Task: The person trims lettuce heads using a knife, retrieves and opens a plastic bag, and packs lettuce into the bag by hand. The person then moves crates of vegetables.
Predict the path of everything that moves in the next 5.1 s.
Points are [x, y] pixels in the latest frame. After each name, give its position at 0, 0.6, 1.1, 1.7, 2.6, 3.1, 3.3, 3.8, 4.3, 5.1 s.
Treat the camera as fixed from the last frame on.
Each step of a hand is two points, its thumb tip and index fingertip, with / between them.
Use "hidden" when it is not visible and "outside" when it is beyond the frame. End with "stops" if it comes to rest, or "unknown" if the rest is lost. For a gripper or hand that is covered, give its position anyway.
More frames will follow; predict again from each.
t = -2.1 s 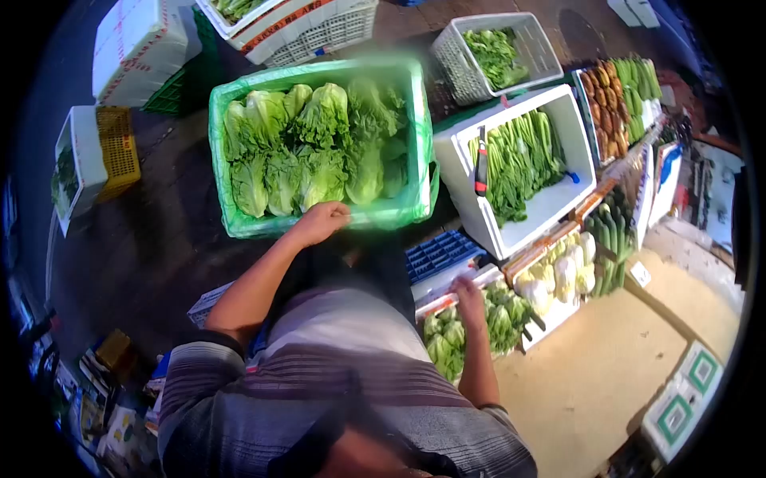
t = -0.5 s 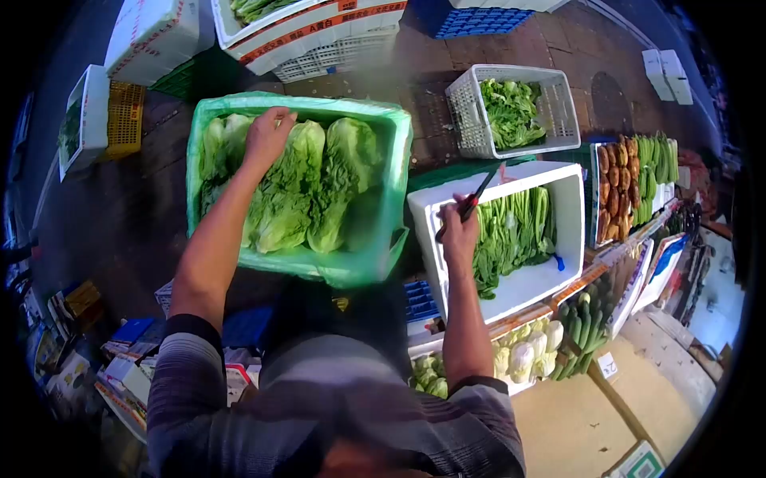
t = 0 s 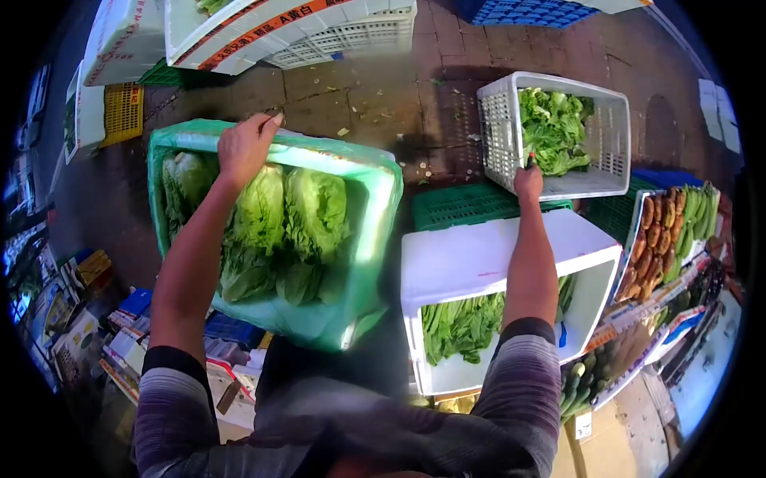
knife with red and black handle: [530, 161] [508, 143] [405, 121] [411, 248] [364, 308] [433, 345] [444, 348] [454, 361] [373, 392] [343, 373]
white plastic basket of leaf scraps: [555, 134] [548, 131] [490, 117] [475, 115] stops
foam lettuce box with green liner: [275, 227] [275, 227] [275, 227] [264, 227] [273, 227] [322, 266] [334, 271] [335, 282] [340, 286] [362, 303]
left hand: [278, 120]/[269, 122] [278, 119]/[270, 129] [275, 116]/[268, 125] [262, 122]/[258, 119] [169, 235]/[169, 230] [216, 277]/[211, 270] [229, 281]/[221, 276] [237, 294]/[230, 286] [208, 216]/[196, 188] [238, 207]/[234, 192]
right hand: [520, 167]/[526, 169] [506, 150]/[510, 154] [407, 137]/[411, 134] [387, 255]/[393, 245] [356, 317]/[374, 312] [422, 343]/[436, 344] [435, 346]/[448, 348] [447, 356]/[462, 353] [365, 382]/[369, 380] [334, 367]/[346, 366]

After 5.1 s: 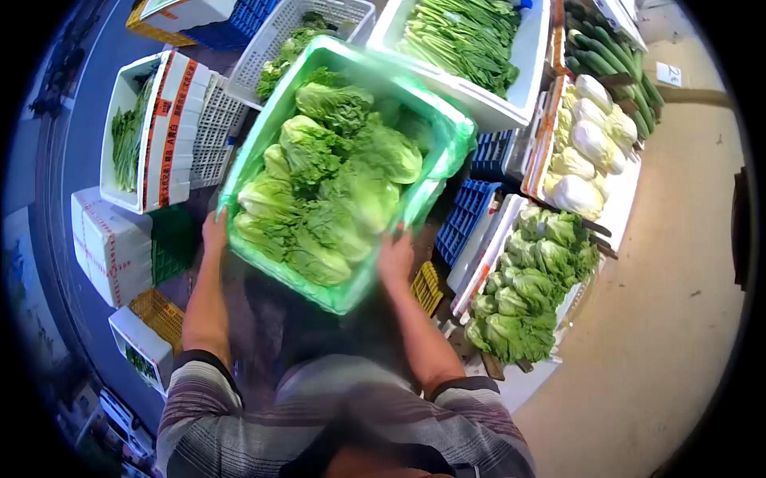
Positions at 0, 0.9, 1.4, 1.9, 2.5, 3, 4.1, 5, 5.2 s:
knife with red and black handle: [399, 229] [428, 224] [429, 227] [433, 226] [427, 225] [429, 222] [454, 247] [408, 145] [315, 142]
white plastic basket of leaf scraps: [297, 54] [283, 60] [274, 72] [295, 85] [275, 124] [263, 117] stops
lettuce head: [334, 105] [334, 105] [334, 105] [334, 105] [334, 105] [342, 99] [359, 99] [373, 157] [281, 178]
left hand: [225, 209]/[222, 212] [263, 116]/[259, 111] [283, 120]/[282, 117] [279, 135]/[276, 130] [257, 198]/[257, 194] [296, 95]/[296, 102] [347, 97]/[325, 88] [297, 203]/[281, 171] [208, 186]/[240, 171]
right hand: [386, 233]/[403, 228] [419, 219]/[433, 217] [419, 223]/[429, 225] [421, 217]/[437, 226] [418, 217]/[430, 218] [417, 216]/[433, 216] [439, 245]/[451, 238] [391, 170]/[370, 157] [298, 170]/[286, 162]

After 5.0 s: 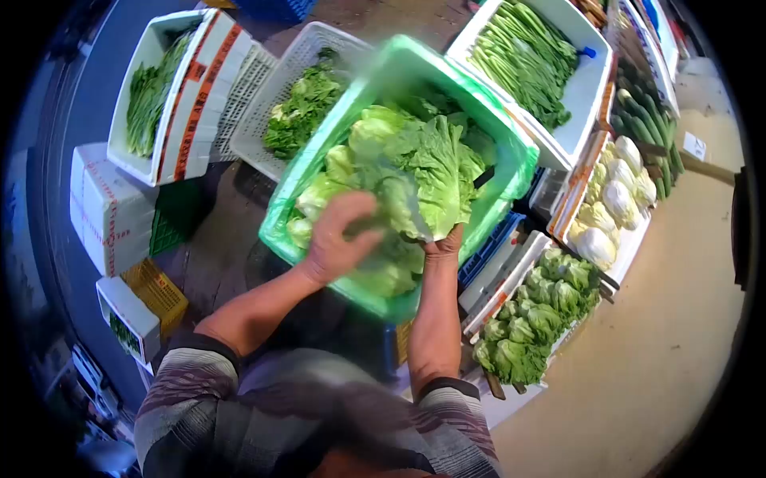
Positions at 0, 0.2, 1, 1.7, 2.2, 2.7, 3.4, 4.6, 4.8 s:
knife with red and black handle: [479, 182] [391, 158] [266, 164] [273, 173] [264, 139] [256, 160] [239, 188] [233, 189] [233, 186]
lettuce head: [429, 177] [334, 182] [243, 184] [226, 154] [234, 157] [242, 166] [251, 171] stops
loose outer lettuce leaves: hidden hidden hidden [294, 132] [272, 98] [256, 116] [256, 116] hidden hidden
left hand: [375, 227]/[366, 191] [266, 186]/[298, 170] [193, 197]/[203, 187] [189, 160]/[195, 156] [199, 161]/[206, 157] [201, 168]/[217, 160] [210, 168]/[226, 163] stops
right hand: [458, 202]/[438, 183] [368, 185]/[351, 170] [244, 186]/[249, 179] [269, 136]/[277, 124] [255, 123]/[262, 127] [250, 162]/[261, 157] [238, 198]/[241, 163] [234, 198]/[234, 167] [237, 197]/[233, 168]

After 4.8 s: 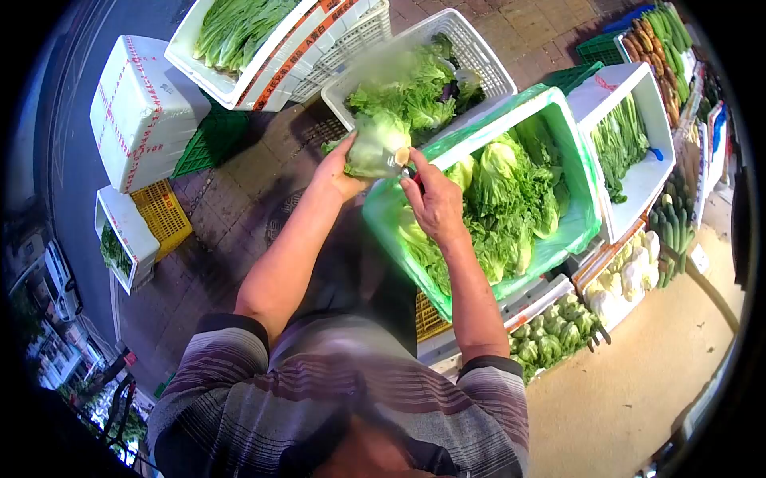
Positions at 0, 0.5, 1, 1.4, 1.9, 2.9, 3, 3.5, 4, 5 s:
knife with red and black handle: [405, 171] [401, 167] [403, 164] [403, 155] [441, 198] [524, 399] [524, 398] [529, 364] [533, 389] [478, 334]
lettuce head: [376, 143] [371, 147] [372, 146] [367, 141] [381, 150] [567, 404] [564, 406] [564, 369] [569, 343] [569, 343]
lettuce head: [500, 171] [500, 171] [500, 171] [500, 171] [500, 171] [500, 171] [500, 171] [500, 171] [500, 171] [514, 180]
left hand: [354, 132]/[371, 133] [350, 136]/[367, 136] [351, 132]/[366, 134] [345, 131]/[360, 130] [358, 134]/[368, 125] [555, 313]/[546, 294] [542, 298]/[533, 282] [479, 262]/[461, 244] [459, 252]/[451, 250] [511, 194]/[525, 165]
right hand: [405, 184]/[412, 153] [403, 184]/[404, 155] [406, 177]/[408, 154] [407, 167]/[404, 141] [430, 160]/[430, 149] [545, 401]/[545, 389] [543, 403]/[543, 395] [549, 366]/[541, 362] [551, 387]/[548, 389] [475, 329]/[476, 323]

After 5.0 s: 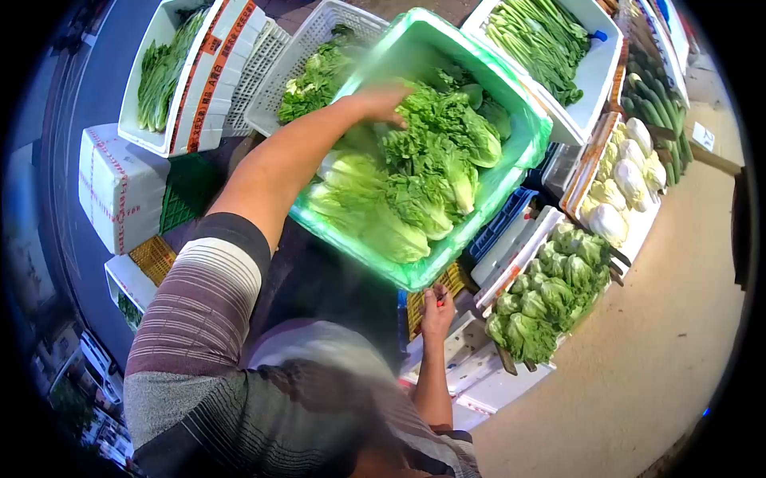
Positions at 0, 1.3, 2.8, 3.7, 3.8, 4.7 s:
knife with red and black handle: [438, 295] [401, 166] [419, 244] [275, 174] [273, 173] [270, 167]
lettuce head: [421, 117] [389, 110] [348, 118] [282, 141] [280, 140] [275, 143]
left hand: [404, 127]/[412, 93] [367, 103]/[365, 92] [338, 109]/[351, 111] [247, 139]/[271, 129] [245, 138]/[268, 127] [240, 139]/[264, 129]
right hand: [429, 289]/[434, 283] [390, 164]/[404, 152] [434, 219]/[426, 210] [273, 182]/[287, 142] [272, 181]/[285, 141] [270, 178]/[281, 141]

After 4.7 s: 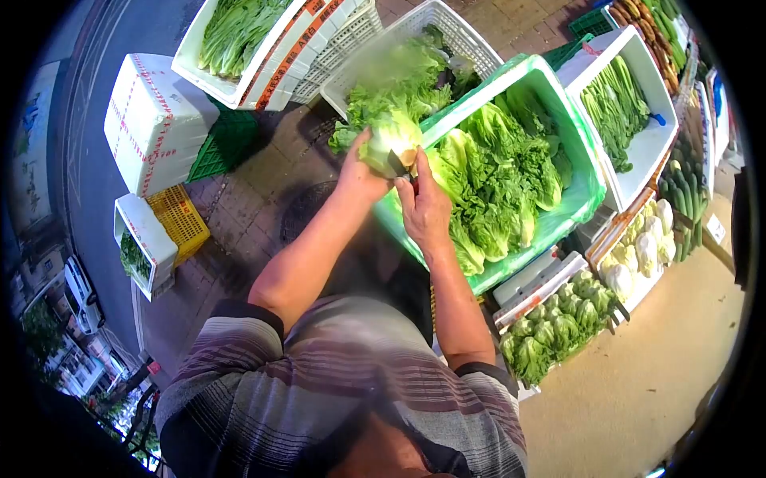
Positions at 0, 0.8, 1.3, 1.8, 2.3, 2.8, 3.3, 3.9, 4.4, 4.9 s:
knife with red and black handle: [405, 172] [390, 160] [403, 171] [411, 151] [453, 212] [524, 359] [536, 387] [533, 367] [532, 390] [464, 370]
lettuce head: [383, 136] [363, 134] [325, 121] [322, 124] [421, 174] [565, 322] [564, 387] [556, 361] stops
left hand: [367, 128]/[392, 125] [347, 128]/[371, 121] [311, 116]/[333, 110] [302, 136]/[322, 124] [408, 186]/[413, 170] [559, 338]/[555, 312] [573, 329]/[566, 305] [488, 243]/[474, 235] [498, 248]/[485, 241] [497, 257]/[482, 242]
right hand: [401, 182]/[422, 151] [392, 173]/[397, 148] [400, 132]/[397, 127] [423, 96]/[400, 124] [440, 214]/[454, 196] [552, 342]/[558, 328] [552, 395]/[553, 388] [554, 363]/[547, 363] [546, 397]/[544, 390] [479, 372]/[474, 369]

